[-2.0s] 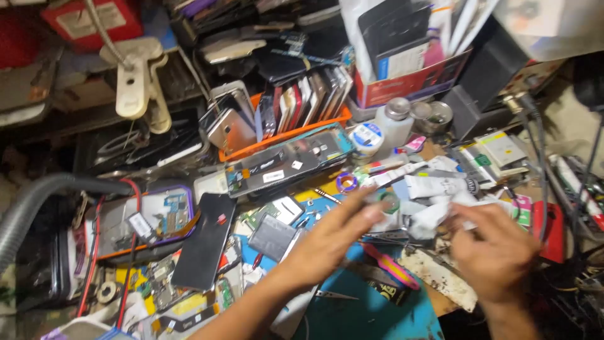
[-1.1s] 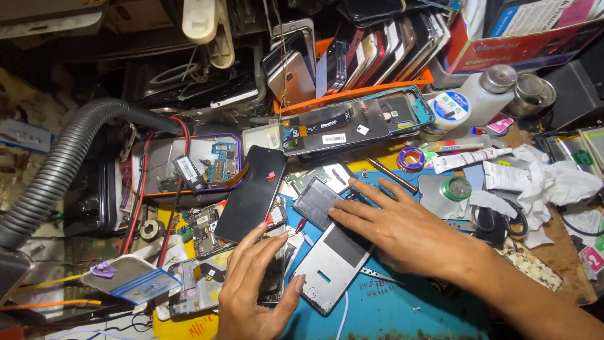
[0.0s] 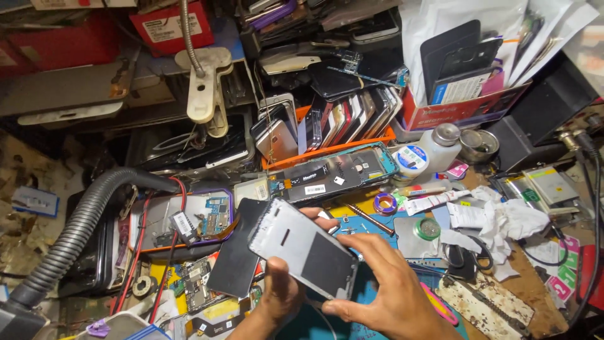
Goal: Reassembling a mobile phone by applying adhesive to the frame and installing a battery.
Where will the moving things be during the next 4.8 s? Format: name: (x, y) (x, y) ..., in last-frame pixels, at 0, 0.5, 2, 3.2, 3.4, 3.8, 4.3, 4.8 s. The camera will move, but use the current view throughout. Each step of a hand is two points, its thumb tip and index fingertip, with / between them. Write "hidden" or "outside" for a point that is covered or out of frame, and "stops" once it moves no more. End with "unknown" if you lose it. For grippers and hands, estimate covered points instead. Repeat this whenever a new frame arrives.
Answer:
silver phone mid-frame: (304, 250) (267, 260) (275, 244) (288, 274) (314, 264) (332, 262) (351, 266) (354, 266)
black replacement screen with printed film: (327, 178) (320, 179) (335, 179) (415, 276) (443, 251) (435, 244) (399, 250) (383, 254)
left hand: (273, 267)/(315, 216) (221, 239)/(283, 215) (249, 231)/(296, 184) (255, 261)/(332, 220) (287, 222)/(350, 217) (320, 255)/(353, 212) (332, 286)/(346, 213) (342, 293)/(353, 218)
right hand: (325, 307)/(338, 237) (345, 206)/(347, 178) (338, 176)/(326, 146) (449, 292)/(391, 236) (467, 284)/(427, 215) (431, 284)/(425, 208) (397, 298)/(405, 215) (379, 302)/(390, 217)

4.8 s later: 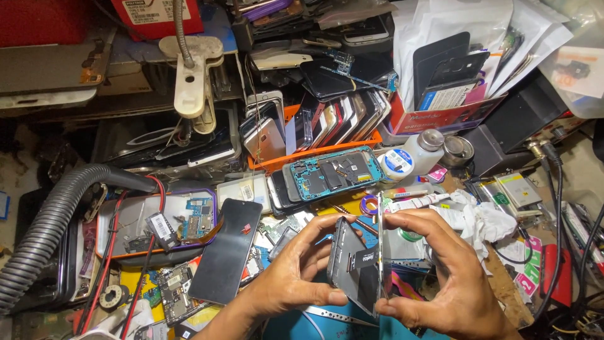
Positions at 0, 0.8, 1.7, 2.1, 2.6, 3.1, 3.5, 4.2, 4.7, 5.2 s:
black replacement screen with printed film: (382, 255) (380, 272) (376, 278) (376, 278) (378, 275) (377, 276) (378, 277) (377, 279) (373, 279) (369, 270)
left hand: (342, 295)/(347, 219) (353, 314)/(362, 228) (359, 321)/(365, 232) (358, 322)/(364, 233) (357, 319)/(365, 230) (356, 320)/(364, 231) (358, 322)/(364, 232) (356, 325)/(364, 234) (356, 326)/(365, 235) (360, 314)/(363, 222)
right hand: (376, 303)/(386, 218) (383, 314)/(382, 239) (380, 315)/(378, 245) (376, 313)/(377, 244) (379, 314)/(379, 245) (380, 315)/(378, 246) (379, 314)/(382, 246) (376, 315)/(382, 248) (374, 315)/(381, 247) (369, 301)/(383, 240)

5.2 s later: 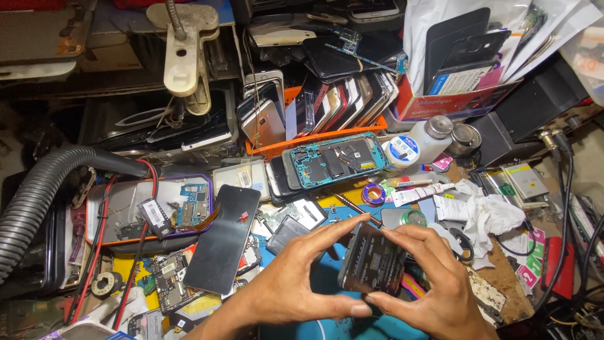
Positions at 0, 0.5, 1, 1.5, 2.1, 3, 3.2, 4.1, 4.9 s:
silver phone mid-frame: hidden hidden hidden hidden hidden (387, 250) (384, 249) (367, 242) (366, 240)
left hand: (366, 313)/(370, 215) (350, 253)/(354, 219) (344, 244)/(351, 216) (333, 233)/(341, 210) (318, 216)/(332, 197) (359, 263)/(351, 200) (380, 284)/(383, 251) (343, 245)/(353, 236) (349, 251)/(357, 236)
right hand: (371, 294)/(388, 232) (358, 287)/(379, 232) (356, 283)/(380, 228) (347, 280)/(373, 222) (417, 267)/(414, 251) (423, 269)/(431, 257) (397, 274)/(396, 257) (395, 251)/(394, 239) (396, 246)/(397, 237)

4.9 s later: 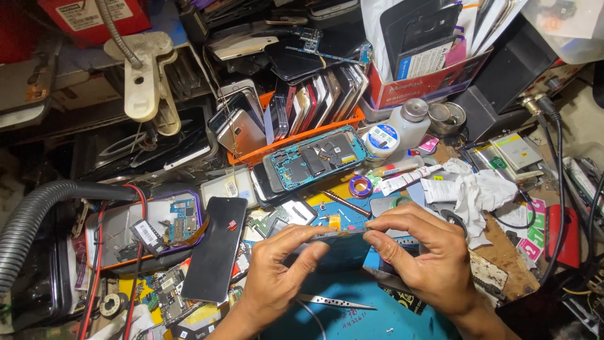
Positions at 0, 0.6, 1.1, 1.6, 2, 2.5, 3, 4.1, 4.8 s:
silver phone mid-frame: (340, 233) (328, 229) hidden hidden hidden hidden hidden hidden hidden
black replacement screen with printed film: (340, 252) (329, 248) (328, 241) (335, 254) (337, 255) (336, 258) (332, 264) (321, 242) (351, 273)
left hand: (322, 247)/(333, 230) (318, 242)/(324, 224) (310, 212)/(324, 213) (305, 205)/(315, 225) (306, 214)/(320, 218) (311, 223)/(320, 219) (314, 225)/(323, 223) (276, 207)/(285, 202) (337, 295)/(354, 229)
right hand: (368, 236)/(369, 227) (346, 254)/(337, 240) (344, 230)/(333, 222) (340, 218)/(337, 204) (363, 207)/(356, 202) (361, 213)/(359, 215) (360, 219)/(359, 219) (353, 248)/(354, 244) (359, 243)/(358, 247)

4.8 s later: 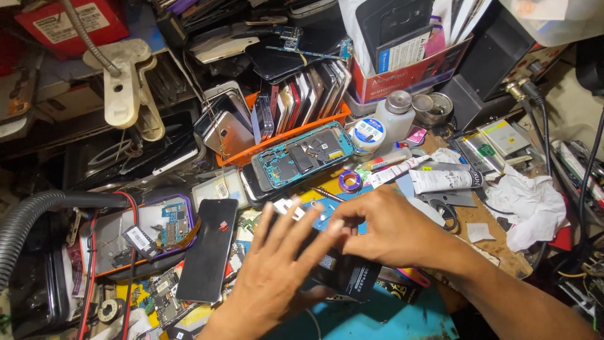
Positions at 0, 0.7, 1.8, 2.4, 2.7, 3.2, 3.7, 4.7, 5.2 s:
black replacement screen with printed film: (338, 267) (319, 253) (321, 255) (321, 257) (306, 248) (325, 262) (325, 264) (332, 271) (339, 273)
left hand: (328, 290)/(338, 224) (338, 277)/(312, 209) (344, 278)/(318, 215) (332, 285)/(315, 214) (318, 276)/(297, 204) (334, 284)/(318, 221) (334, 290)/(321, 225) (343, 297)/(327, 228) (351, 297)/(333, 233)
right hand: (345, 238)/(343, 242) (354, 293)/(363, 235) (352, 259)/(353, 239) (338, 287)/(341, 235) (358, 308)/(365, 293) (361, 279)/(379, 260) (339, 234)/(366, 232) (390, 271)/(379, 273) (367, 263)/(365, 262)

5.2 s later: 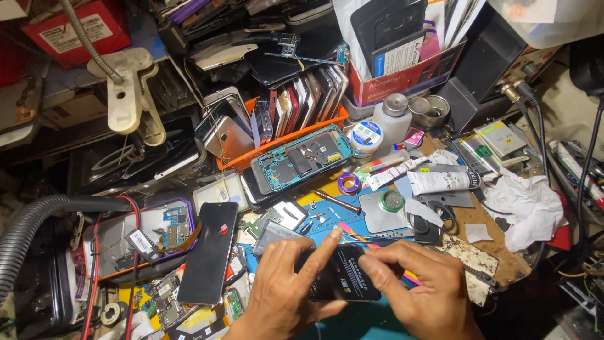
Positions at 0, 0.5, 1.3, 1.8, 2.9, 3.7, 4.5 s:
black replacement screen with printed film: (340, 272) (325, 259) (334, 281) (334, 279) (336, 281) (344, 255) hidden
left hand: (351, 296)/(333, 232) (351, 299)/(314, 213) (308, 244)/(328, 250) (308, 250)/(326, 258) (309, 251)/(330, 240) (317, 264)/(324, 250) (261, 229)/(273, 225)
right hand: (367, 261)/(365, 260) (359, 269)/(362, 245) (361, 248)/(358, 232) (366, 249)/(363, 239) (356, 260)/(356, 249) (375, 255)/(393, 210) (293, 309)/(299, 281)

